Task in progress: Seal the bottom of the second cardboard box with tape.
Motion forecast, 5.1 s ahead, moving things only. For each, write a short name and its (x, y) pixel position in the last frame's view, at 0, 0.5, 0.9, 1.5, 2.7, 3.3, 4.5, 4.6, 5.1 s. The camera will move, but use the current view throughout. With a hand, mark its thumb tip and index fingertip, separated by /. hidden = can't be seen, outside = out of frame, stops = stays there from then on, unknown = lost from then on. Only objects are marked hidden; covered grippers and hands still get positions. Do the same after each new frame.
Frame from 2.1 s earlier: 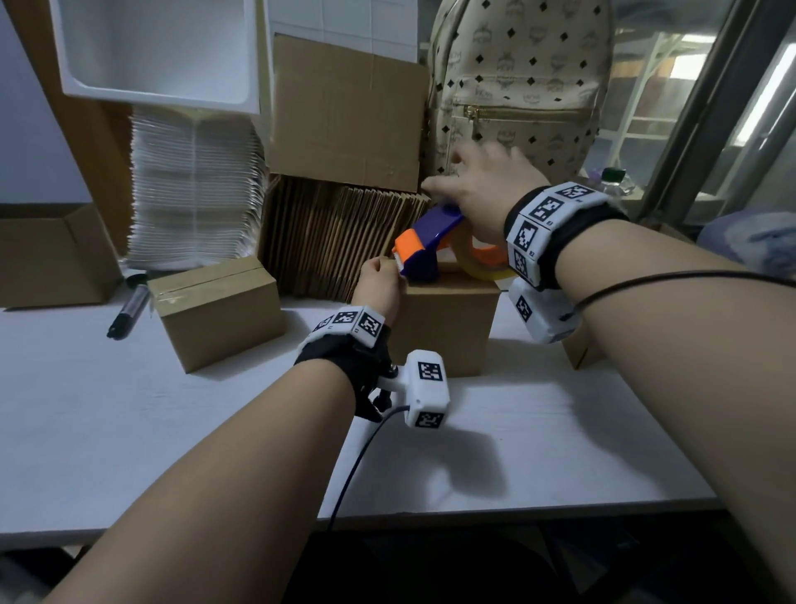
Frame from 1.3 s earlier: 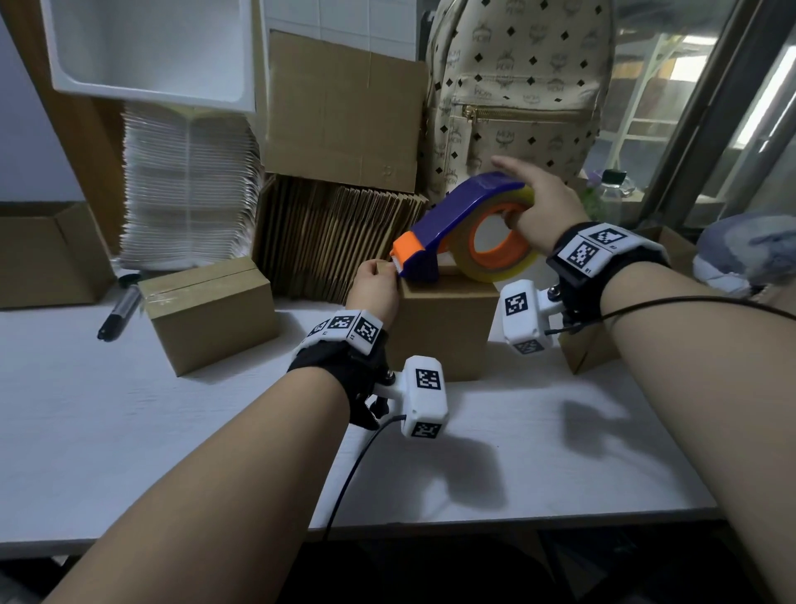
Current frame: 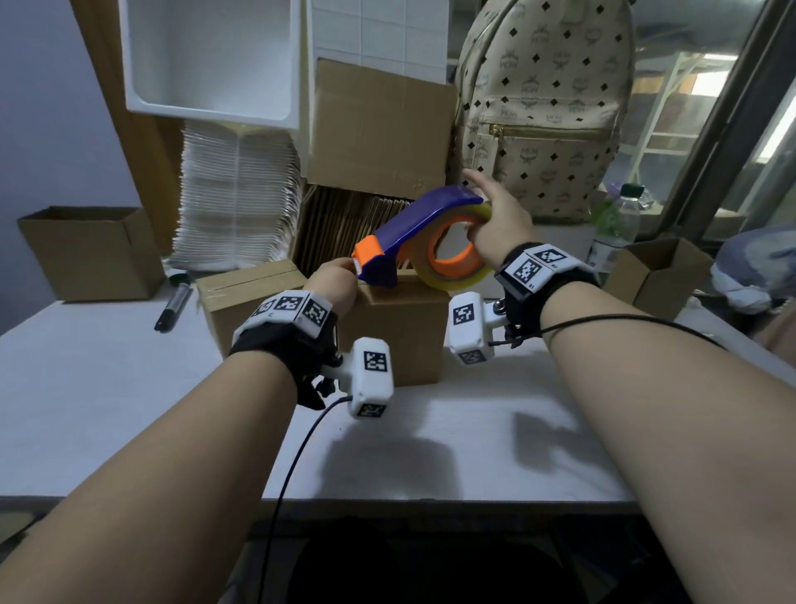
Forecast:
purple and orange tape dispenser: (430, 237) (437, 236) (486, 244) (492, 257) (529, 257) (526, 268) (542, 292) (535, 299) (515, 329)
small brown cardboard box: (400, 328) (403, 329) (399, 329) (398, 329) (399, 328) (410, 330) stops
left hand: (349, 277)/(362, 263) (361, 260)/(370, 265) (362, 267)/(375, 271) (361, 266)/(372, 272) (361, 267)/(368, 271) (380, 275)/(382, 270) (455, 341)/(443, 267) stops
right hand: (483, 226)/(463, 171) (486, 220)/(462, 184) (532, 229)/(512, 210) (535, 248)/(521, 223) (571, 249)/(561, 224) (573, 257)/(557, 211) (577, 286)/(569, 250) (570, 295)/(563, 263) (546, 324)/(545, 301)

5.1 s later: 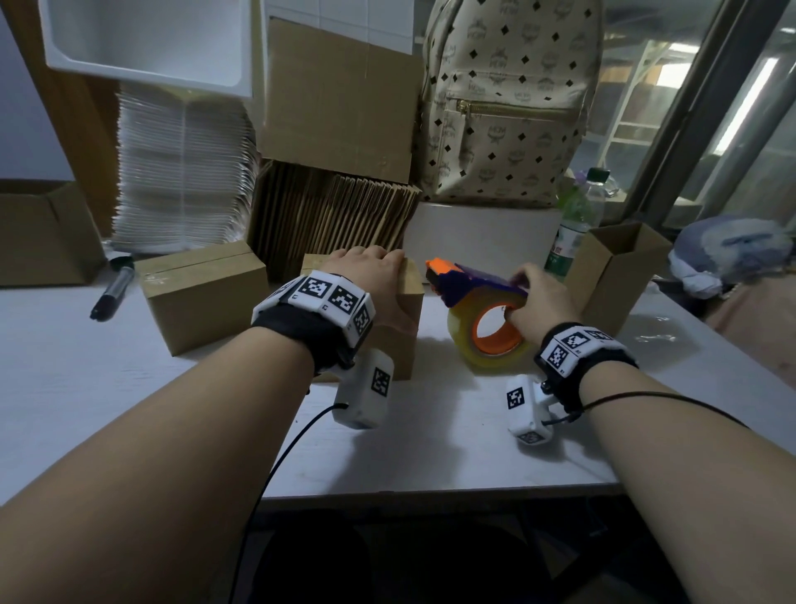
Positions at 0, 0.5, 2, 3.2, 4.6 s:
purple and orange tape dispenser: (481, 314) (467, 314) (505, 284) (483, 263) (506, 244)
small brown cardboard box: (376, 319) (376, 318) (377, 325) (372, 324) (382, 236)
left hand: (417, 326)/(404, 248) (417, 321)/(399, 253) (412, 330)/(412, 249) (409, 329)/(422, 265) (403, 213)/(366, 159)
right hand: (512, 309)/(511, 285) (491, 324)/(473, 273) (508, 263)/(446, 237) (477, 252)/(441, 220) (534, 235)/(504, 173)

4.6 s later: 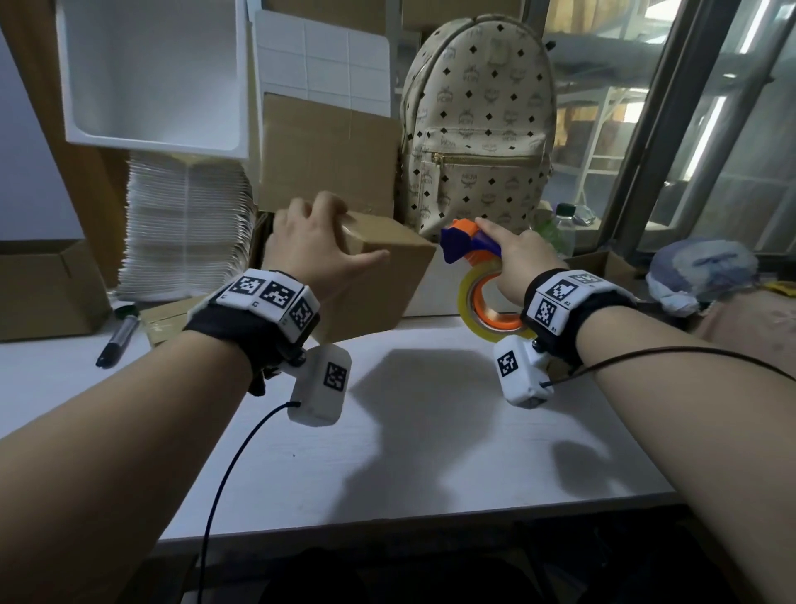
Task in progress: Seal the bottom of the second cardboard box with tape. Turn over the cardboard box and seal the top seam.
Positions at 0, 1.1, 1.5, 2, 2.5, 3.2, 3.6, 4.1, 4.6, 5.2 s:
purple and orange tape dispenser: (483, 278) (454, 277) (450, 282) (444, 282) (442, 257) (407, 236) (409, 236) (416, 235) (425, 237) (440, 247)
small brown cardboard box: (367, 276) (364, 348) (365, 343) (367, 342) (370, 342) (370, 341) (371, 343) (380, 346) (387, 353) (387, 351)
left hand: (385, 256)/(350, 210) (361, 318)/(304, 262) (355, 336)/(333, 311) (393, 278)/(361, 284) (407, 312)/(362, 288) (339, 306)/(328, 285) (343, 306)/(336, 303) (398, 311)/(401, 303) (422, 339)/(435, 308) (427, 324)/(412, 323)
right hand: (507, 268)/(475, 215) (481, 265)/(451, 205) (474, 273)/(444, 215) (465, 272)/(434, 217) (470, 251)/(452, 189) (436, 241)/(429, 168) (438, 242)/(436, 168) (447, 242)/(450, 167) (453, 241)/(453, 167) (469, 252)/(473, 183)

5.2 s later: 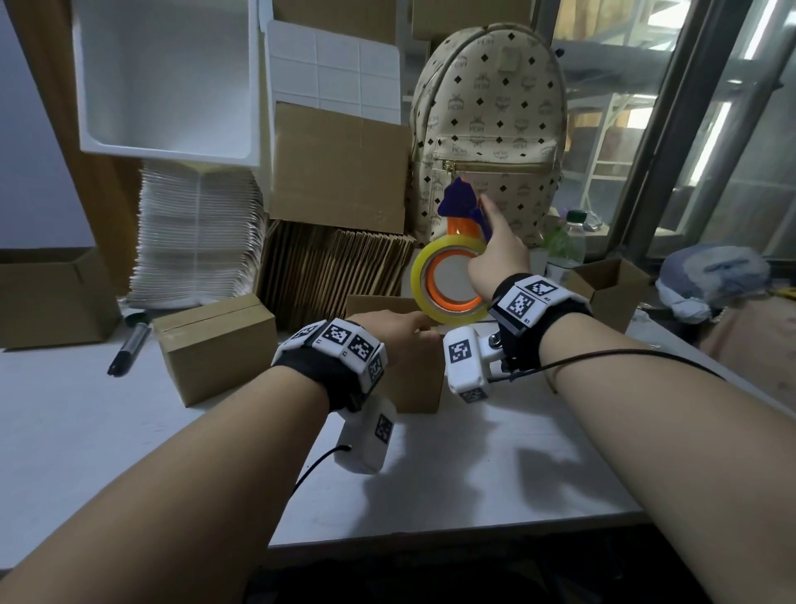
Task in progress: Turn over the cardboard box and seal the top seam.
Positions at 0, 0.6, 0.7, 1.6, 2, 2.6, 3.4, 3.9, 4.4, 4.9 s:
purple and orange tape dispenser: (454, 255) (461, 268) (463, 269) (467, 284) (468, 290) (433, 284) (416, 289) (411, 293) (401, 296) (402, 295)
left hand: (441, 332)/(425, 331) (444, 317)/(407, 329) (448, 327)/(420, 329) (435, 334)/(421, 297) (434, 327)/(410, 294) (391, 326)/(397, 308) (338, 267)/(373, 291) (333, 270)/(363, 287) (340, 276)/(351, 282) (340, 282)/(359, 286)
right hand: (483, 260)/(487, 191) (487, 276)/(496, 211) (490, 278)/(498, 212) (490, 292)/(493, 228) (492, 294)/(486, 233) (456, 273)/(416, 221) (429, 274)/(382, 239) (422, 276)/(373, 243) (410, 279)/(363, 248) (412, 276)/(366, 247)

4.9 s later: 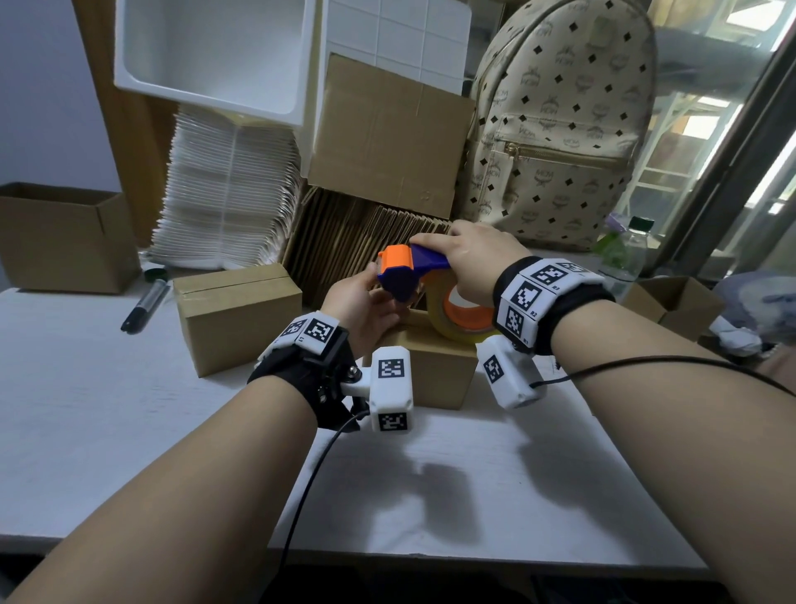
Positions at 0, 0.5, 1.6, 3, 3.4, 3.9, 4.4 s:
purple and orange tape dispenser: (444, 288) (443, 287) (444, 287) (464, 278) (463, 275) (461, 274) (451, 275)
left hand: (378, 264)/(397, 271) (371, 263)/(404, 273) (380, 255)/(395, 268) (413, 271)/(416, 253) (448, 260)/(424, 253) (441, 260)/(440, 272) (426, 284)/(423, 279)
right hand: (459, 268)/(411, 228) (458, 270)/(411, 227) (463, 268)/(415, 226) (485, 263)/(440, 218) (482, 265)/(443, 217) (480, 265)/(441, 218) (470, 268)/(430, 223)

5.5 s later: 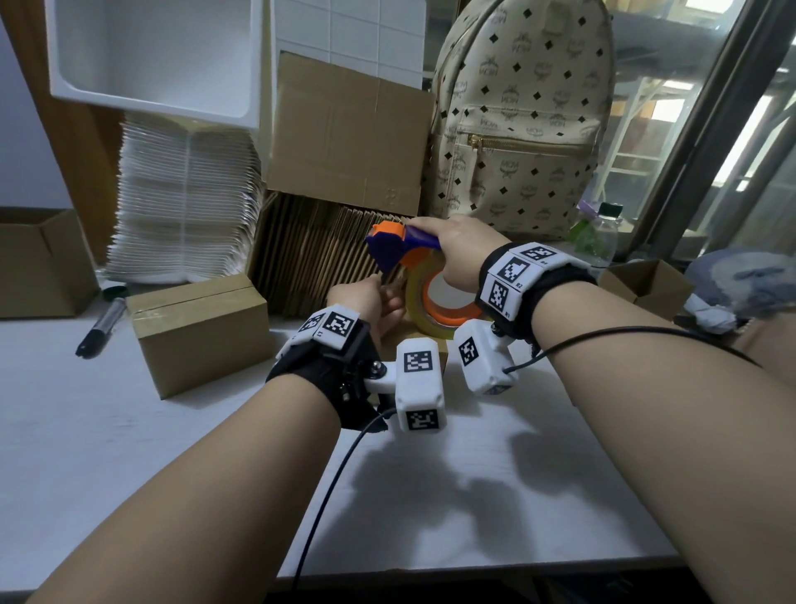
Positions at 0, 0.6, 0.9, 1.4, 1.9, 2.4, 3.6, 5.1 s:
purple and orange tape dispenser: (430, 274) (416, 280) (416, 280) (430, 266) (439, 265) (460, 267) (429, 276) (405, 289)
left hand: (379, 283)/(392, 288) (366, 281)/(368, 285) (364, 285)/(369, 299) (350, 291)/(365, 301) (342, 282)/(355, 294) (356, 286)/(350, 295) (323, 279)/(331, 291) (305, 334)/(309, 345)
right hand: (449, 262)/(406, 216) (435, 269)/(390, 223) (429, 271)/(385, 221) (447, 277)/(429, 205) (456, 290)/(469, 213) (487, 277)/(470, 213) (462, 253)/(424, 214) (429, 269)/(386, 227)

